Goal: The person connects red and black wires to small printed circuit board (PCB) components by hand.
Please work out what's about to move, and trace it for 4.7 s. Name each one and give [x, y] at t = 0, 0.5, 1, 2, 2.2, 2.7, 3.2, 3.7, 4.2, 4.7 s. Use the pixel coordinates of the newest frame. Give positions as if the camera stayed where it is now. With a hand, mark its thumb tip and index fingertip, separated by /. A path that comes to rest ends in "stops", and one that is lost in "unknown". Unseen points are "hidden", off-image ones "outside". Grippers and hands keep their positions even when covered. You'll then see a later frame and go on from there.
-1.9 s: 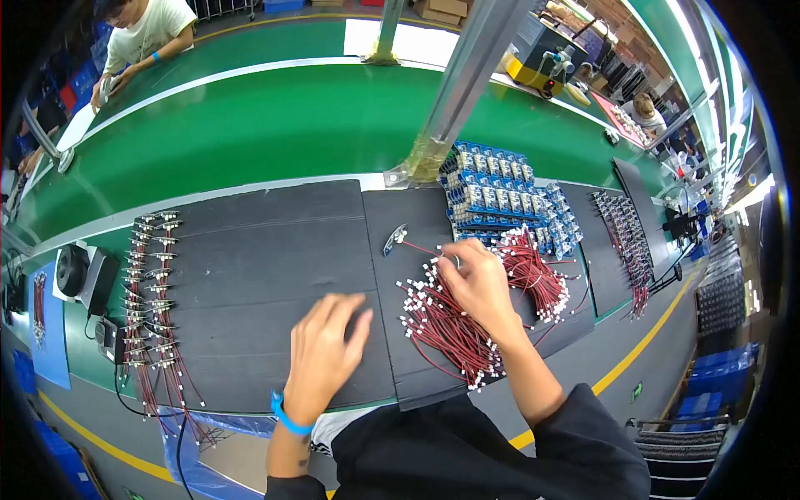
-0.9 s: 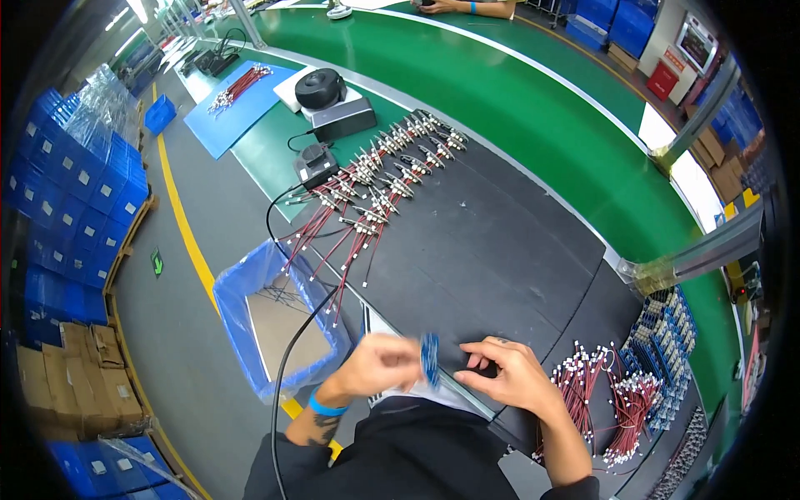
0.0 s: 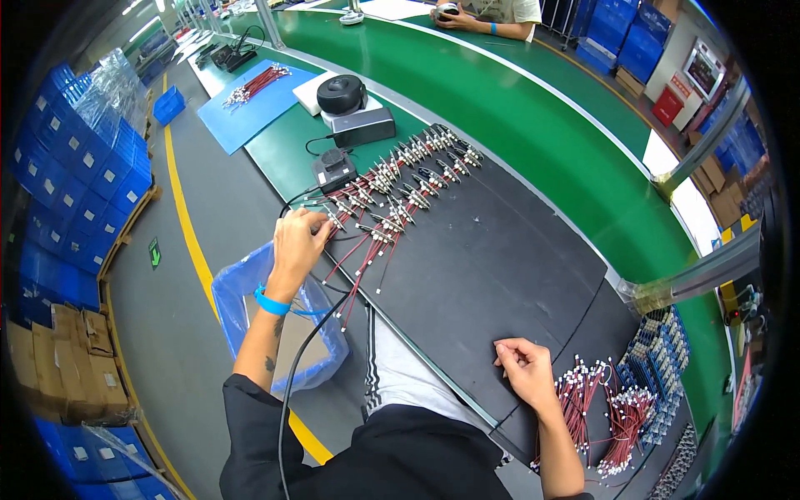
left hand: [329, 223]/[325, 221] [333, 215]/[328, 214] [331, 218]/[325, 217] [377, 196]/[353, 179] [377, 195]/[352, 175] [356, 206]/[328, 194] [363, 209]/[335, 184] [363, 256]/[361, 246] [500, 267]/[491, 279] [556, 276]/[547, 287]
right hand: [499, 347]/[494, 347] [498, 349]/[494, 348] [497, 348]/[494, 347] [499, 347]/[494, 346] [499, 347]/[494, 346] [500, 348]/[495, 347] [497, 348]/[494, 344] [475, 337]/[472, 338] [580, 407]/[583, 397] [599, 451]/[601, 449]

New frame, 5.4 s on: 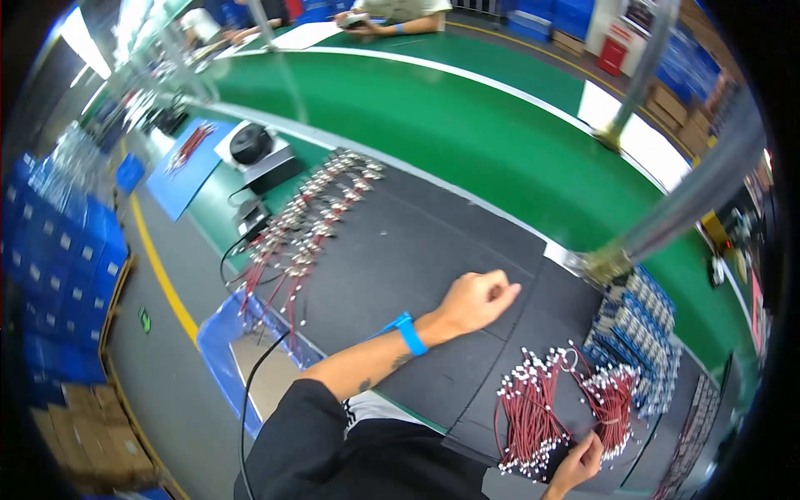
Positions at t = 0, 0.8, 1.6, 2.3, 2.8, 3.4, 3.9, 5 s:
left hand: [516, 288]/[499, 297] [528, 290]/[512, 296] [538, 294]/[523, 297] [544, 296]/[532, 295] [544, 306]/[534, 303] [541, 307]/[532, 305] [545, 303]/[534, 301] [548, 302]/[539, 300]
right hand: [591, 437]/[591, 433] [594, 432]/[595, 430] [323, 257]/[330, 250] [332, 251]/[334, 246] [329, 252]/[334, 250] [341, 241]/[346, 239] [315, 216]/[318, 213] [316, 206]/[326, 205]

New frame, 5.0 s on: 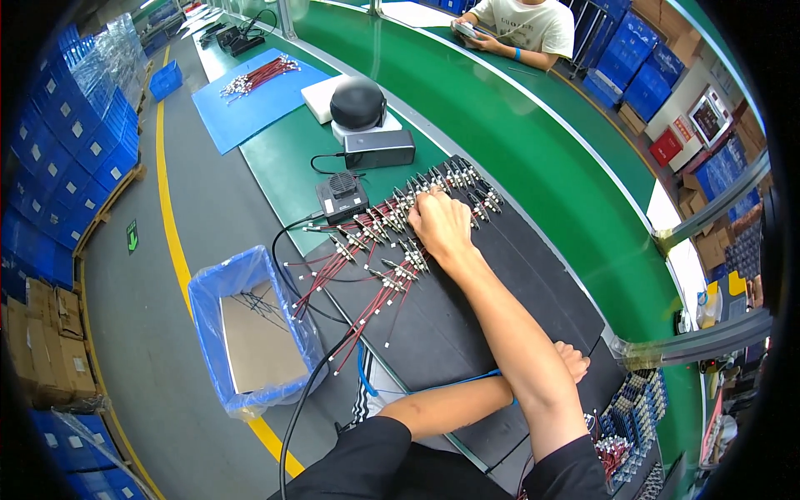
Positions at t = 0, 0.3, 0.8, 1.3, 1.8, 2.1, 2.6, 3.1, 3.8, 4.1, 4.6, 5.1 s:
blue panel of circuit boards: hidden hidden hidden hidden [646, 453] [646, 453] [646, 453] [646, 453] [638, 448] [636, 448] [667, 456] [649, 459]
left hand: [584, 372]/[575, 367] [584, 372]/[574, 368] [580, 373]/[575, 369] [578, 374]/[568, 370] [573, 369]/[560, 364] [568, 359]/[560, 357] [569, 369]/[564, 366] [564, 365]/[559, 363] [566, 366]/[562, 365] [566, 368]/[561, 367] [567, 368]/[563, 366] [603, 379]/[599, 394]
right hand: [415, 208]/[423, 210] [411, 210]/[421, 212] [411, 216]/[420, 217] [369, 241]/[381, 237] [439, 322]/[452, 315] [596, 443]/[603, 441] [516, 464]/[564, 444] [621, 455]/[635, 454] [629, 467]/[632, 468] [637, 468]/[634, 470] [673, 468]/[675, 465] [647, 458]/[651, 441]

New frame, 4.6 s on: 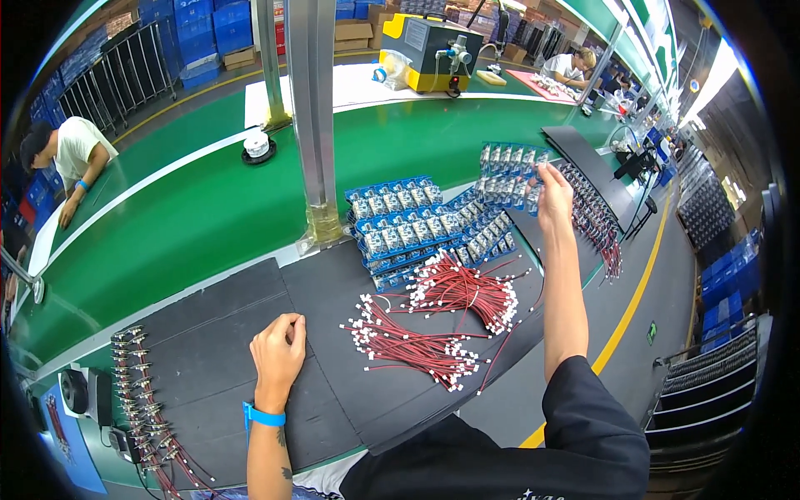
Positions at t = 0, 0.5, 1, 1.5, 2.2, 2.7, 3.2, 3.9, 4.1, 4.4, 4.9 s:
blue panel of circuit boards: [512, 176] [384, 326] [294, 349] [274, 343] [255, 335] [245, 344] [241, 338] [237, 338] [238, 336] [237, 337] [248, 336]
red and black wire with white plugs: hidden hidden hidden [377, 373] [336, 369] [358, 381] [369, 388] [373, 379] [370, 379] [369, 378] [351, 373]
left hand: [300, 319]/[298, 322] [259, 341]/[319, 313] [270, 338]/[292, 314] [245, 331]/[271, 303] [222, 336]/[260, 311] [227, 340]/[263, 304] [271, 355]/[256, 308] [266, 356]/[261, 305] [257, 353]/[256, 303] [260, 354]/[259, 305] [253, 348]/[259, 304]
right hand: [539, 165]/[537, 161] [433, 277]/[415, 259] [390, 366]/[397, 356] [378, 378]/[381, 368] [340, 373]/[336, 364] [327, 367]/[322, 362] [329, 371]/[330, 366] [331, 363]/[334, 368] [331, 364]/[332, 366] [331, 364]/[328, 361] [336, 366]/[336, 373]

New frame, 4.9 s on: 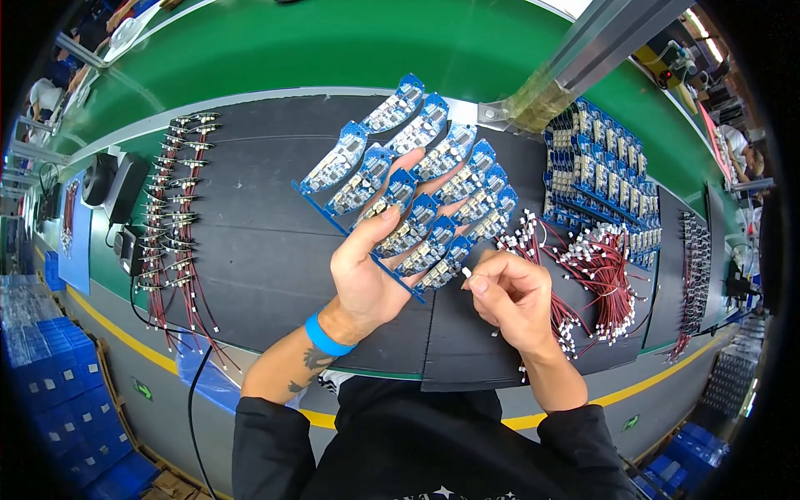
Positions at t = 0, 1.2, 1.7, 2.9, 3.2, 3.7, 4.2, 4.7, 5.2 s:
blue panel of circuit boards: [412, 187] [423, 243] [428, 257] [407, 310] [411, 317] stops
red and black wire with white plugs: [482, 297] [483, 318] [519, 303] [522, 324] [524, 319] [501, 290] hidden hidden hidden
left hand: [389, 202]/[419, 147] [425, 267]/[432, 240] [435, 310]/[457, 260] [452, 281]/[461, 249] [480, 284]/[481, 266] [452, 301]/[461, 264] [450, 309]/[461, 271] [455, 308]/[456, 274] [455, 302]/[468, 259]
right hand: [470, 278]/[464, 286] [465, 316]/[469, 311] [508, 290]/[509, 288] [508, 322]/[509, 315] [507, 319]/[509, 314] [491, 286]/[496, 282] [481, 295]/[489, 293] [493, 300]/[501, 299] [491, 304]/[490, 299]

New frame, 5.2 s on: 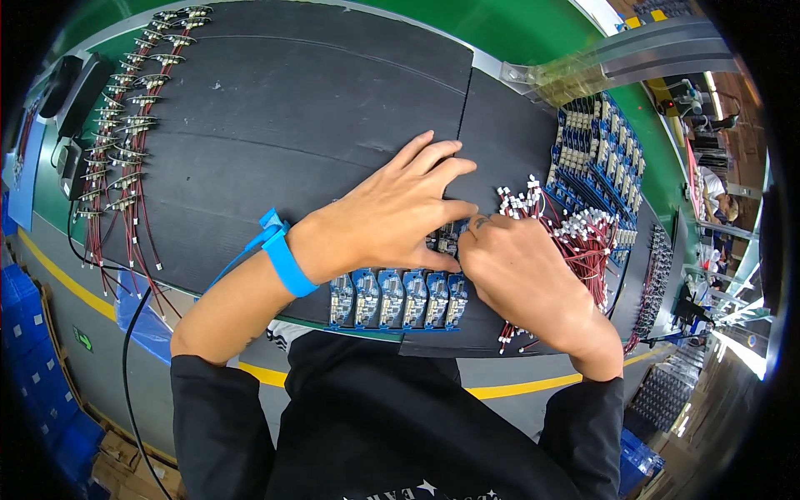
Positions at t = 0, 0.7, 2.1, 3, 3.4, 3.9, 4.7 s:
red and black wire with white plugs: hidden hidden [587, 266] [475, 31] [474, 33] [477, 36] [491, 139]
left hand: [443, 259]/[465, 214] [441, 265]/[465, 201] [467, 225]/[501, 180] [363, 39]/[381, 43] [369, 35]/[387, 42] [384, 36]/[400, 39] [461, 110]/[483, 132]
right hand: [484, 266]/[484, 261] [490, 240]/[498, 239] [558, 246]/[562, 228] [480, 250]/[489, 249] [460, 247]/[475, 252] [459, 247]/[472, 253] [496, 152]/[491, 113]

